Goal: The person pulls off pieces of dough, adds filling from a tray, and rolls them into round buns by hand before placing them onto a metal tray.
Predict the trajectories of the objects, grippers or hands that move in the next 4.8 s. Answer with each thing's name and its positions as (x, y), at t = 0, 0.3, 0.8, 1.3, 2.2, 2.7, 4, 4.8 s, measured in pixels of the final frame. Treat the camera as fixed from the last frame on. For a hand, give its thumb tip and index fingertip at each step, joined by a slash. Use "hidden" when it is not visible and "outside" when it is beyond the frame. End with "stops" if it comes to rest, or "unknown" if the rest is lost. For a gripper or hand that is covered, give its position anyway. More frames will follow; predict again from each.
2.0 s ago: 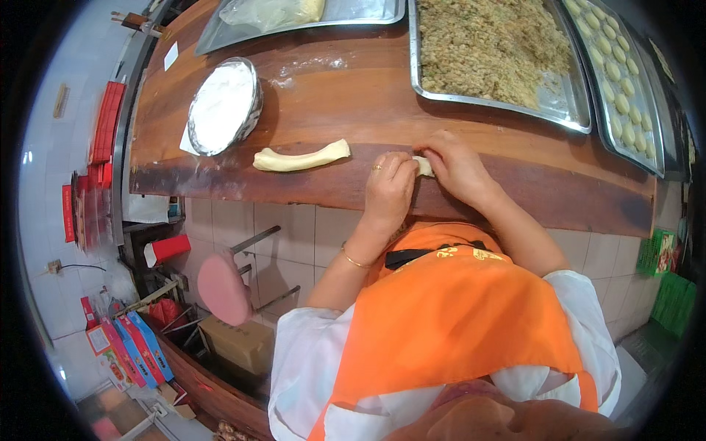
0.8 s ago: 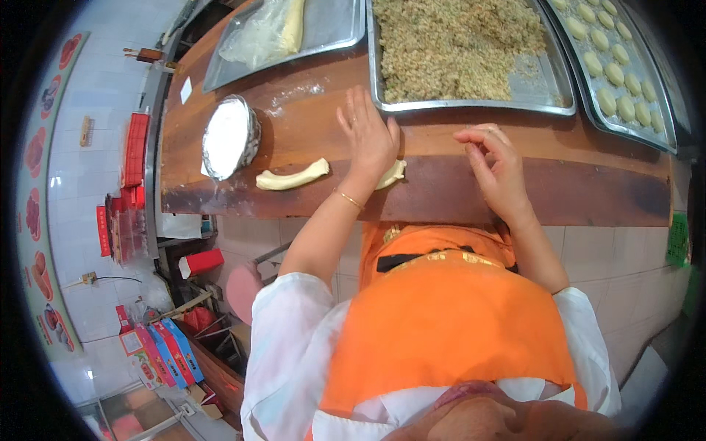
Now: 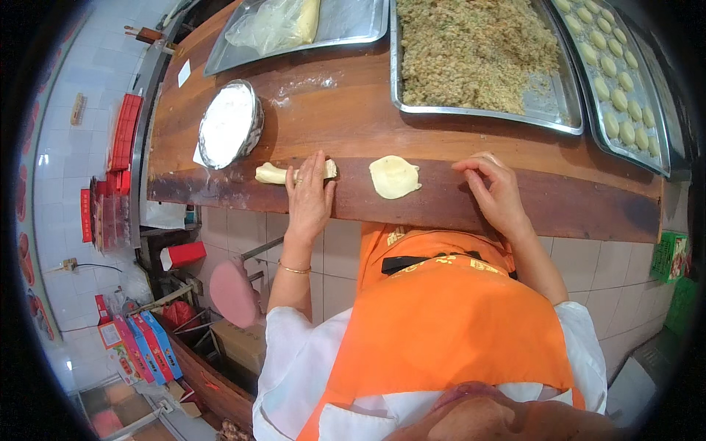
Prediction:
long dough log: (296, 174) (293, 165) (330, 158) stops
round dough piece for a bun: (394, 176) (394, 176) (394, 176) (394, 176) (401, 181) (410, 184) (414, 183) (416, 184)
left hand: (329, 179)/(319, 152) (316, 157)/(310, 148) (372, 153)/(362, 140) (372, 140)/(369, 132) (422, 137)/(390, 102) (420, 146)/(394, 114) (423, 144)/(397, 114) (426, 144)/(400, 115)
right hand: (469, 172)/(461, 168) (437, 174)/(429, 169) (369, 147)/(367, 132) (371, 156)/(367, 149) (462, 134)/(455, 127) (492, 125)/(490, 118) (490, 98)/(489, 79) (509, 69)/(521, 70)

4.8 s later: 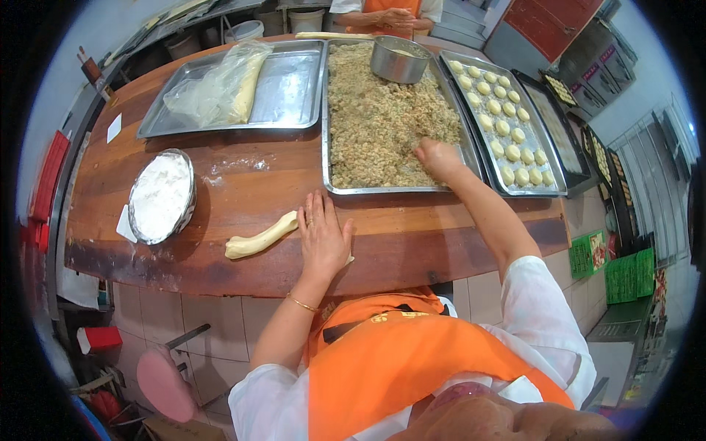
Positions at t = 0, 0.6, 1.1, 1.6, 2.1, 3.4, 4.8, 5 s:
round dough piece for a bun: (347, 258) (347, 258) (346, 258) (336, 258) (351, 226) (402, 149) (385, 177) (384, 176)
left hand: (350, 222)/(325, 198) (349, 221)/(326, 199) (347, 228)/(328, 204) (326, 253)/(323, 242) (348, 217)/(359, 207) (394, 146)/(400, 144) (358, 150)/(374, 161) (358, 146)/(378, 151)
right hand: (416, 148)/(425, 147) (434, 127)/(437, 133) (438, 124)/(440, 144) (458, 116)/(444, 121) (449, 116)/(431, 117) (403, 160)/(406, 149) (376, 177)/(373, 160) (397, 161)/(396, 141)

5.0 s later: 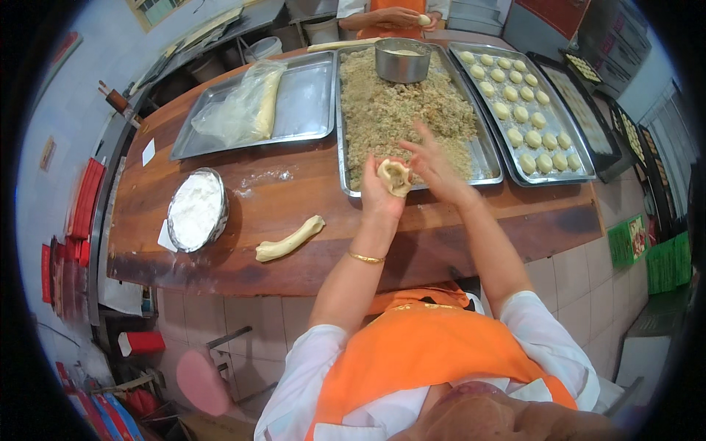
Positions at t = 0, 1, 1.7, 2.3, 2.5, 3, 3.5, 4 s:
round dough piece for a bun: (394, 176) (394, 193) (400, 195) (409, 198) (411, 195) (415, 201) (417, 206) (417, 212)
left hand: (371, 150)/(390, 153) (379, 173)/(391, 176) (386, 175)/(400, 180) (389, 179)/(411, 174) (388, 186)/(412, 179) (389, 191)/(416, 184) (392, 192)/(421, 191) (395, 199)/(424, 198)
right hand: (408, 161)/(407, 142) (389, 203)/(380, 165) (392, 199)/(386, 170) (392, 212)/(390, 178) (400, 193)/(396, 172) (403, 199)/(393, 186) (408, 196)/(392, 193) (416, 195)/(392, 194)

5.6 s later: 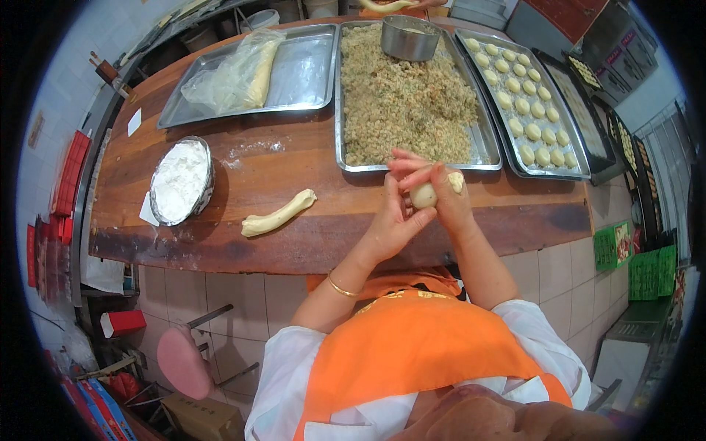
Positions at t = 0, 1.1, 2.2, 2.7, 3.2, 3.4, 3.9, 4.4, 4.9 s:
round dough piece for a bun: (422, 196) (404, 191) (392, 192) (390, 204) (389, 208) (392, 212) (379, 223) (351, 227) (344, 227)
small dough scrap: (456, 182) (432, 180) (418, 186) (408, 196) (410, 197) (410, 201) (399, 207) (383, 216) (382, 216)
left hand: (416, 191)/(427, 172) (393, 174)/(407, 172) (368, 177)/(396, 181) (379, 177)/(397, 189) (401, 210)/(402, 192) (407, 229)/(405, 197) (392, 237)/(396, 211) (364, 233)/(358, 217) (349, 219)/(349, 214)
right hand: (437, 167)/(396, 180) (419, 184)/(422, 178) (414, 191)/(412, 184) (406, 200)/(406, 194) (409, 204)/(407, 197) (408, 208)/(407, 200) (394, 217)/(389, 204) (396, 218)/(388, 203) (425, 220)/(420, 211)

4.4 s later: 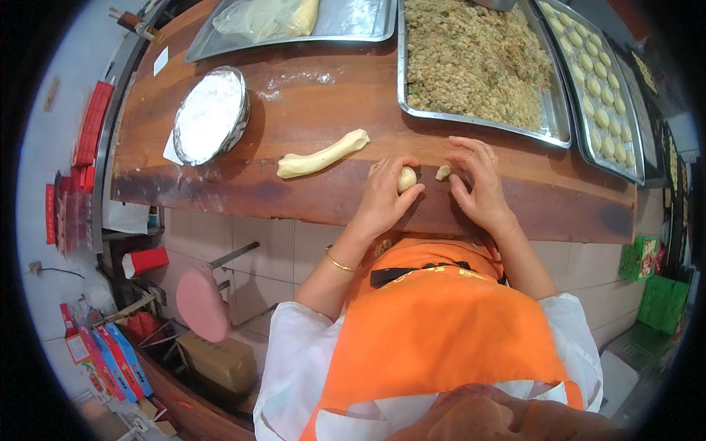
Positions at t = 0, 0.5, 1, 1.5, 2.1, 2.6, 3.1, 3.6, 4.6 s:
round dough piece for a bun: (405, 179) (402, 178) (394, 183) (395, 187) (394, 186) (398, 182) (457, 155) (603, 145) (645, 153)
left hand: (419, 187)/(414, 168) (404, 169)/(404, 162) (403, 137)/(387, 114) (403, 145)/(389, 120) (401, 146)/(388, 119) (407, 194)/(392, 152) (408, 135)/(443, 133) (471, 142)/(483, 137) (447, 180)/(452, 178)
right hand: (457, 176)/(451, 158) (489, 186)/(487, 174) (499, 187)/(497, 181) (496, 184)/(495, 178) (498, 188)/(496, 182) (483, 193)/(479, 187) (451, 181)/(467, 138) (582, 150)/(590, 130) (631, 154)/(640, 143)

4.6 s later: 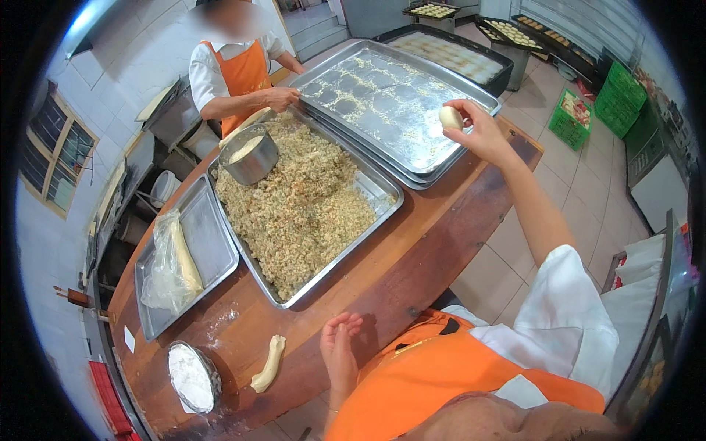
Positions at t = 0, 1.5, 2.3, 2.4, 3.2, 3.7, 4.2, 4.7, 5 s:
round dough piece for a bun: (450, 118) (423, 151) stops
right hand: (446, 133)/(446, 109) (426, 159)/(422, 141) (430, 123)/(418, 123) (423, 128)/(409, 128) (441, 144)/(428, 143) (428, 137)/(412, 135) (470, 112)/(459, 107) (461, 123)/(450, 119) (446, 114)/(435, 103)

